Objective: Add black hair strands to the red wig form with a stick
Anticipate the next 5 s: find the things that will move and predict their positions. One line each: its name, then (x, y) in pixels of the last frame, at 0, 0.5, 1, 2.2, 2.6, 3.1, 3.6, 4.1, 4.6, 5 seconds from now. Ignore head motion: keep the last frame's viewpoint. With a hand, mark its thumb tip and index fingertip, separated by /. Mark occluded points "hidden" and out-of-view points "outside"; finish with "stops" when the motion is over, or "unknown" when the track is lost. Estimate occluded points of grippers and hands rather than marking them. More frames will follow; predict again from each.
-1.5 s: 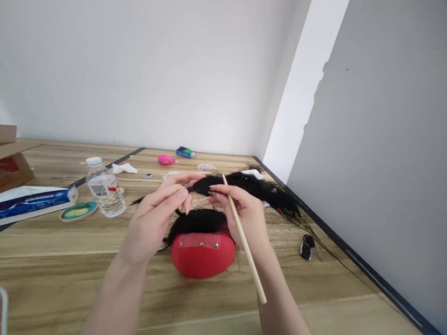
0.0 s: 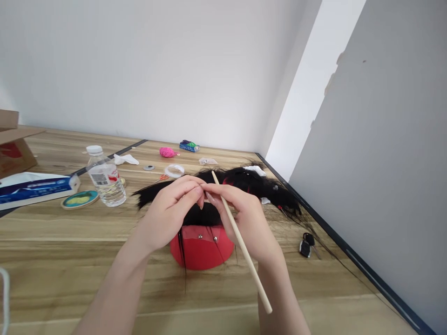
wooden stick: (240, 240) (234, 242) (241, 238) (231, 236) (231, 238) (230, 237) (228, 237) (227, 236) (229, 233) (240, 228)
thin lock of black hair: (182, 229) (183, 229) (203, 190) (197, 188) (201, 192) (204, 194) (203, 198) (203, 197) (202, 191) (169, 172)
left hand: (202, 189)/(200, 208) (203, 188)/(202, 208) (196, 186)/(195, 207) (193, 185)/(190, 202) (198, 189)/(197, 205) (202, 189)/(199, 205) (201, 189)/(198, 205) (201, 189)/(198, 205) (195, 189)/(193, 206) (163, 174)/(164, 187)
right hand: (215, 206)/(198, 189) (216, 203)/(198, 187) (219, 194)/(205, 187) (210, 198)/(198, 188) (210, 200)/(199, 193) (210, 200)/(199, 195) (208, 201)/(195, 202) (209, 201)/(197, 203) (211, 200)/(200, 196) (219, 195)/(211, 192)

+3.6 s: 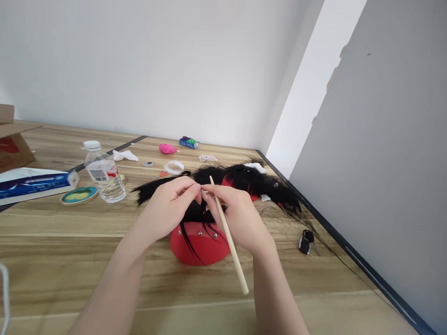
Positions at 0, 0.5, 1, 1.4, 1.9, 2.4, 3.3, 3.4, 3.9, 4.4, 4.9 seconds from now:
wooden stick: (228, 234) (227, 232) (229, 229) (240, 224) (243, 216) (235, 227) (227, 225) stops
thin lock of black hair: (203, 194) (203, 193) (201, 187) (168, 167) (155, 164) (191, 181) (201, 186) (201, 186) (204, 192) (199, 183) (196, 181)
left hand: (200, 185)/(198, 202) (200, 185)/(198, 201) (194, 185)/(192, 202) (161, 169)/(162, 182) (151, 166)/(151, 177) (187, 181)/(184, 198) (198, 186)/(196, 202) (199, 186)/(197, 201) (203, 189)/(199, 203) (194, 182)/(194, 198) (191, 179)/(192, 196)
right hand: (208, 197)/(195, 198) (208, 197)/(197, 199) (210, 196)/(200, 192) (219, 191)/(211, 189) (223, 188)/(217, 179) (210, 196)/(202, 187) (209, 199)/(199, 184) (209, 198)/(199, 184) (211, 197)/(196, 188) (211, 196)/(199, 189) (210, 198)/(201, 192)

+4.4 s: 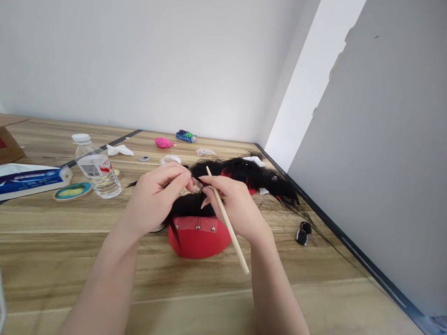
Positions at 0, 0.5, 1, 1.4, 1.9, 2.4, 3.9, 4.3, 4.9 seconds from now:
wooden stick: (227, 220) (225, 219) (220, 220) (221, 219) (220, 219) (225, 218) (239, 203) (232, 210) (229, 214)
thin lock of black hair: (194, 177) (191, 175) (197, 183) (199, 184) (200, 185) (200, 187) (148, 154) (184, 170) (197, 182)
left hand: (189, 176)/(190, 192) (186, 173)/(188, 190) (192, 180)/(192, 195) (194, 180)/(192, 196) (196, 182)/(194, 198) (197, 183)/(197, 199) (143, 158)/(148, 168) (181, 172)/(180, 189) (196, 182)/(193, 199)
right hand: (207, 190)/(195, 183) (206, 192)/(197, 186) (204, 194)/(200, 203) (205, 194)/(201, 202) (205, 195)/(201, 204) (206, 195)/(201, 204) (217, 180)/(212, 171) (208, 186)/(200, 179) (206, 188)/(199, 182)

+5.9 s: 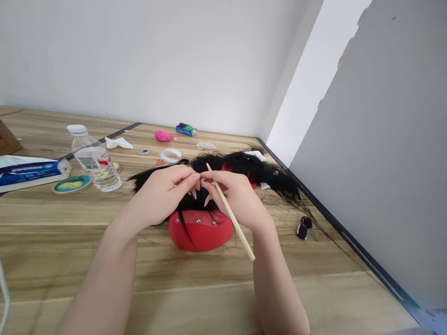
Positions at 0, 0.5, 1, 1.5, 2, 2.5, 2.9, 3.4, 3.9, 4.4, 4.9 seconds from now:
wooden stick: (230, 211) (230, 210) (231, 209) (228, 209) (215, 216) (198, 224) (207, 243) (199, 244) (196, 235) (192, 229) (176, 253)
thin lock of black hair: (200, 187) (199, 181) (184, 161) (98, 128) (161, 138) (195, 155) (184, 193) (187, 193) (188, 193) (176, 182) (216, 200)
left hand: (201, 175)/(197, 192) (196, 175)/(195, 190) (179, 159)/(182, 173) (93, 140)/(102, 154) (150, 143)/(161, 153) (190, 156)/(197, 168) (190, 156)/(197, 169) (193, 158)/(199, 170) (195, 160)/(201, 172) (182, 154)/(189, 166) (220, 196)/(219, 211)
right hand: (208, 186)/(196, 184) (206, 185)/(196, 184) (210, 185)/(199, 184) (207, 188)/(201, 190) (185, 194)/(183, 179) (186, 190)/(186, 202) (187, 202)/(179, 208) (187, 200)/(178, 205) (191, 197)/(183, 205) (186, 197)/(178, 202) (182, 226)/(172, 214)

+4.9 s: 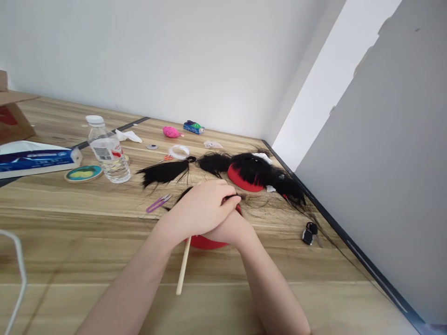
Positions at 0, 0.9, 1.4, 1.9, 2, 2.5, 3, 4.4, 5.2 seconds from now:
wooden stick: (187, 248) (261, 210) (261, 207) (274, 190) (272, 192) (223, 211) (249, 191) (230, 197) (273, 184)
thin lock of black hair: (229, 198) (227, 159) (221, 161) (188, 142) (192, 146) (210, 174) (176, 142) (218, 173) (198, 161)
left hand: (237, 195)/(234, 209) (214, 169)/(214, 184) (209, 164)/(210, 179) (178, 146)/(184, 159) (183, 148)/(189, 163) (212, 158)/(211, 177) (172, 137)/(176, 155) (221, 169)/(215, 187) (197, 153)/(197, 171)
right hand: (193, 221)/(185, 209) (229, 182)/(229, 166) (237, 175)/(230, 173) (253, 169)/(255, 165) (246, 171)/(250, 158) (207, 183)/(207, 171) (236, 169)/(235, 168) (229, 176)/(215, 168) (266, 167)/(261, 168)

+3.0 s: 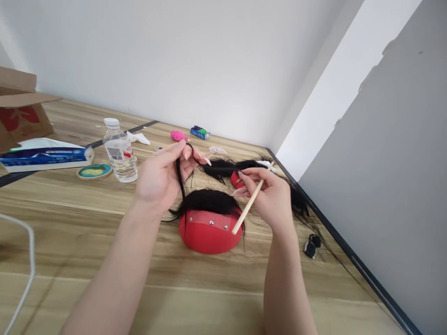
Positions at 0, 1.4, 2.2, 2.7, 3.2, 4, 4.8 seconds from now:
wooden stick: (254, 197) (235, 202) (278, 193) (243, 209) (229, 221) (215, 201) (265, 181)
thin lock of black hair: (189, 147) (225, 179) (207, 166) (211, 168) (223, 182) (198, 170) hidden
left hand: (185, 143)/(188, 160) (228, 174)/(222, 191) (206, 158)/(205, 175) (210, 162)/(204, 179) (221, 170)/(216, 186) (196, 161)/(195, 175) (221, 180)/(219, 191)
right hand: (242, 176)/(241, 175) (235, 182)/(222, 173) (271, 176)/(266, 176) (229, 189)/(231, 164) (196, 194)/(202, 194) (207, 187)/(203, 192) (252, 170)/(242, 174)

